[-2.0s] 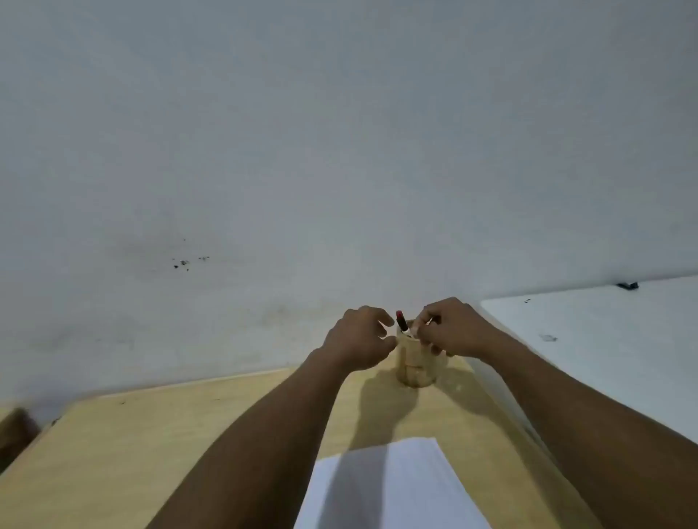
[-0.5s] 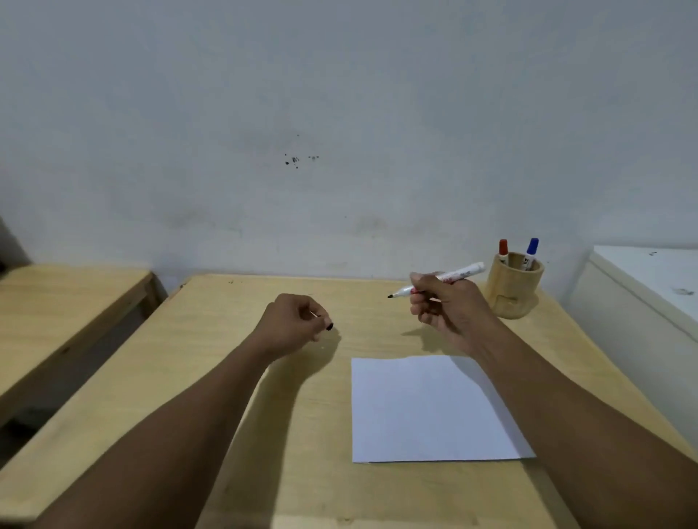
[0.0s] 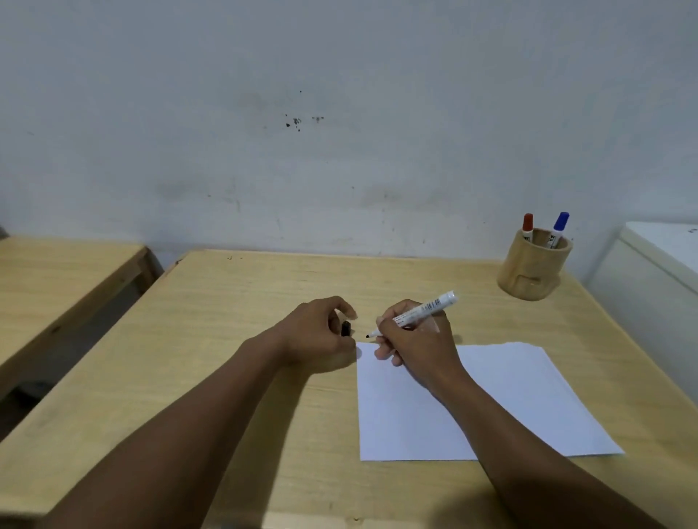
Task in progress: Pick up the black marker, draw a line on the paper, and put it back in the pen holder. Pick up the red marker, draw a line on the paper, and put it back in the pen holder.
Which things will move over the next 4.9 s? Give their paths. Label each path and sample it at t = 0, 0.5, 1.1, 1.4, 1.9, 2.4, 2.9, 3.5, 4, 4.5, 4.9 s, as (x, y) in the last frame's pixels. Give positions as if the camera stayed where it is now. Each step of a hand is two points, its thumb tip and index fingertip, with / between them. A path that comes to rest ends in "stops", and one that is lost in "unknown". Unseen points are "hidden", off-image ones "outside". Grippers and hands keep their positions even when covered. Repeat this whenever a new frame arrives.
black marker: (414, 315) (401, 322) (444, 289) (497, 226) (528, 208) (514, 198) (530, 235) stops
red marker: (527, 231) (527, 231) (527, 231) (527, 231) (527, 231) (527, 231) (530, 219) (531, 197) (440, 220) (456, 272) (413, 321)
left hand: (354, 348)/(354, 321) (367, 375)/(354, 308) (354, 328)/(353, 327) (386, 240)/(383, 245) (475, 208)/(474, 214) (497, 176)/(488, 183) (549, 192)/(534, 204) (529, 158)/(526, 170) (401, 207)/(397, 217) (334, 328)/(338, 329) (361, 359)/(352, 328)
right hand: (382, 323)/(383, 326) (364, 334)/(372, 337) (406, 282)/(410, 288) (471, 223)/(467, 228) (504, 199)/(500, 208) (583, 190)/(575, 223) (583, 224)/(574, 237) (549, 197)/(536, 224) (428, 202)/(418, 217) (416, 273)/(430, 279) (378, 321)/(385, 330)

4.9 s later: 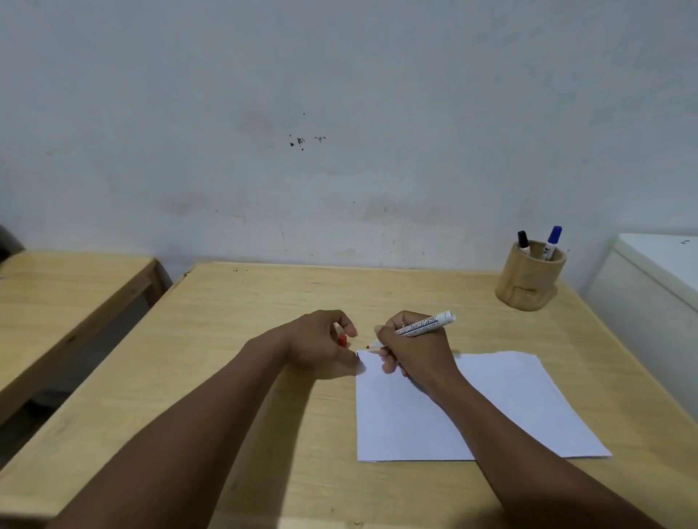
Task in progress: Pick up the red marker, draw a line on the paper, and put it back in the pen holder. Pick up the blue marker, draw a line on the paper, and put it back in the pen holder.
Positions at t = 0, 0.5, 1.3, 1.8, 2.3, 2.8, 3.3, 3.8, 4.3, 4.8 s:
red marker: (412, 330) (402, 336) (502, 232) (533, 213) (524, 191) (524, 230) (536, 234) (548, 238) (560, 242) (560, 242)
blue marker: (550, 247) (550, 247) (550, 247) (550, 247) (550, 247) (550, 247) (560, 238) (546, 198) (442, 238) (426, 307)
left hand: (362, 368)/(353, 338) (365, 378)/(354, 335) (404, 234)/(408, 240) (481, 215)/(478, 223) (489, 187)/(485, 194) (528, 217)/(519, 212) (562, 234)/(555, 231) (543, 173)/(533, 179) (402, 224)/(396, 245) (337, 335)/(332, 337)
right hand: (379, 331)/(385, 340) (365, 342)/(378, 350) (479, 228)/(471, 234) (506, 205)/(503, 216) (544, 171)/(530, 212) (579, 216)/(578, 231) (581, 237)/(575, 247) (547, 199)/(532, 231) (430, 229)/(422, 239) (408, 309)/(402, 316)

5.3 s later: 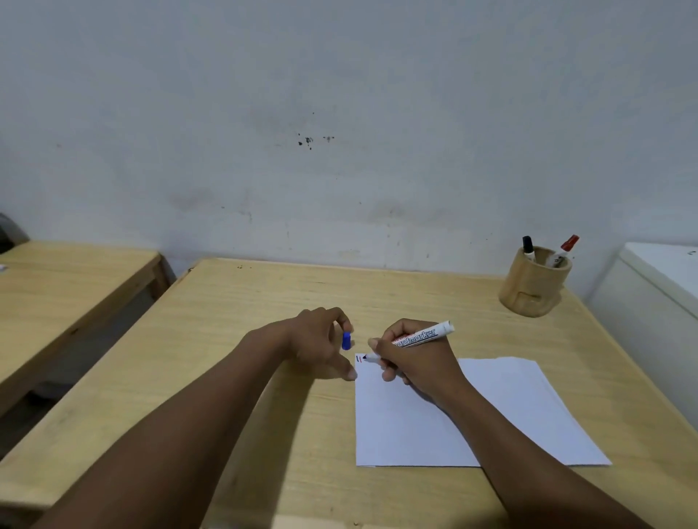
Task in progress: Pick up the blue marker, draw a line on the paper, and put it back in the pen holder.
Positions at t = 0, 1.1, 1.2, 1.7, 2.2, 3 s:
blue marker: (409, 341) (530, 224) (540, 218) (541, 212) (542, 214) (572, 248)
left hand: (356, 376)/(349, 335) (445, 226)/(445, 229) (461, 222)/(462, 225) (482, 219)/(479, 224) (529, 201)/(521, 200) (475, 169)/(459, 141)
right hand: (371, 339)/(385, 349) (499, 224)/(488, 224) (509, 220)/(498, 220) (517, 201)/(503, 221) (593, 219)/(586, 231) (505, 164)/(502, 154)

